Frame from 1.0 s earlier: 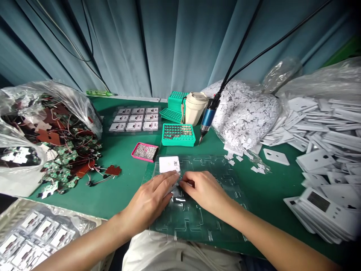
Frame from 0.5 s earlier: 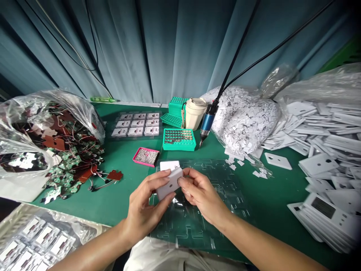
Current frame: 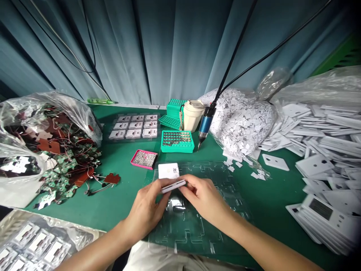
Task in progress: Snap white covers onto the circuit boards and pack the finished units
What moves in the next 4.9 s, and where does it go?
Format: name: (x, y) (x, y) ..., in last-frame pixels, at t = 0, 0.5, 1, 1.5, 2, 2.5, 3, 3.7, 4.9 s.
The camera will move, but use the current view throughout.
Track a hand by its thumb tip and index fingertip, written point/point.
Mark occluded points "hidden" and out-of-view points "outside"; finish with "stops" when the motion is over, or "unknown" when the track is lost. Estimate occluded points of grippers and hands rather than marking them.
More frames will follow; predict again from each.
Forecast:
white plastic unit with small screen: (173, 186) (174, 197) (165, 200) (170, 199) (171, 201) (173, 201) (178, 198) (189, 206) (200, 213)
left hand: (168, 191)/(175, 181) (171, 202)/(173, 201) (163, 191)/(162, 191) (171, 210)/(173, 198) (171, 209)/(174, 200) (170, 209)/(175, 192) (182, 207)/(182, 184) (191, 213)/(194, 208) (187, 216)/(187, 213)
right hand: (180, 186)/(177, 187) (186, 196)/(187, 201) (198, 186)/(198, 193) (189, 189)/(190, 193) (184, 201)/(188, 211) (202, 192)/(190, 192) (208, 199)/(198, 196) (201, 204)/(205, 200) (213, 220)/(214, 215)

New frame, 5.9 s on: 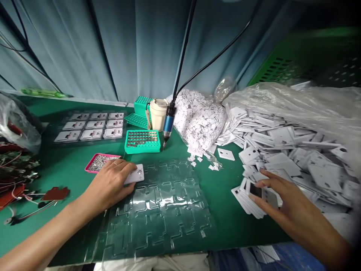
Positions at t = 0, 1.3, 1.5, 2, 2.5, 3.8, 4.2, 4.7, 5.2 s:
white plastic unit with small screen: (263, 196) hidden hidden hidden hidden (257, 191) stops
white plastic unit with small screen: (133, 175) (131, 178) (130, 177) (127, 177) (132, 176) (136, 174) (145, 186) (149, 193) (147, 202)
small white snap cover: hidden (178, 178) (153, 182) (151, 187) (150, 192) (162, 180) (155, 180) hidden hidden
left hand: (132, 180)/(136, 170) (137, 161)/(135, 165) (125, 173)/(127, 176) (129, 171)/(129, 175) (132, 171)/(133, 174) (132, 184)/(142, 162) (141, 196)/(153, 167) (146, 203)/(158, 175) (143, 200)/(145, 201)
right hand: (251, 193)/(251, 185) (179, 177)/(177, 179) (156, 179)/(152, 184) (145, 195)/(137, 201) (155, 188)/(150, 193) (161, 179)/(163, 181) (156, 177)/(159, 184) (152, 191)/(153, 184) (154, 202)/(157, 209)

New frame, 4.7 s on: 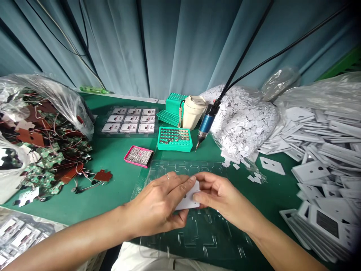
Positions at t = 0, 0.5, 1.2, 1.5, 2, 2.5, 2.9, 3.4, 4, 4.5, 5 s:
white plastic unit with small screen: (188, 196) (188, 205) (191, 199) (195, 197) (202, 203) (218, 233) outside (339, 231) hidden hidden hidden
stack of white units: (319, 235) (319, 235) (319, 235) (319, 235) (319, 235) (319, 235) (319, 235) outside outside outside outside
left hand: (183, 204)/(200, 179) (184, 202)/(184, 204) (188, 196)/(188, 196) (189, 198)/(194, 196) (192, 203)/(201, 199) (210, 239)/(221, 248) (267, 231)/(302, 194) (293, 236)/(319, 193) (285, 213)/(315, 209) (300, 200)/(298, 201) (313, 213)/(302, 206)
right hand: (190, 194)/(189, 186) (195, 207)/(194, 214) (198, 204)/(195, 204) (201, 202)/(194, 198) (209, 208)/(208, 202) (218, 261)/(224, 242) (360, 251)/outside outside/(336, 221) (307, 256)/(312, 223) (308, 258)/(312, 232) (316, 269)/(314, 253)

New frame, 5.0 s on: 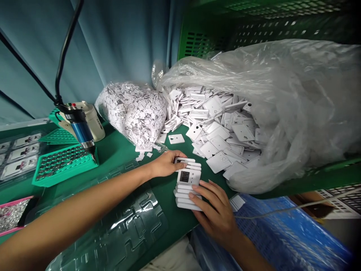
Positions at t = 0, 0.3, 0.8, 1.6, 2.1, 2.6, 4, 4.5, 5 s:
stack of white units: (188, 185) (189, 181) (190, 184) (188, 187) (230, 248) (263, 251) (191, 186) stops
left hand: (189, 165)/(189, 161) (190, 181)/(192, 164) (187, 190)/(191, 164) (179, 202)/(189, 163) (203, 237)/(212, 173) (217, 242)/(257, 243) (188, 211)/(180, 157) (189, 212)/(185, 169) (187, 211)/(183, 176)
right hand: (197, 203)/(189, 195) (198, 197)/(192, 187) (198, 200)/(200, 177) (192, 204)/(189, 165) outside/(233, 209) (286, 259)/(258, 244) (194, 190)/(196, 163) (189, 187)/(194, 163) (194, 204)/(187, 177)

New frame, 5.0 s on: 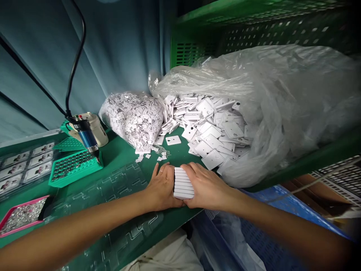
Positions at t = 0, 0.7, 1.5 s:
stack of white units: (183, 184) (190, 181) (192, 180)
left hand: (182, 206)/(179, 175) (182, 204)/(175, 165) (187, 194)/(184, 164)
right hand: (188, 199)/(181, 175) (193, 197)/(187, 168) (198, 197)/(189, 165)

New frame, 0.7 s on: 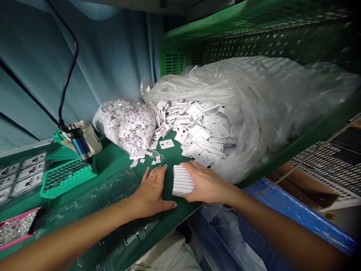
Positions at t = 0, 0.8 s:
left hand: (176, 204)/(168, 166) (180, 194)/(177, 165)

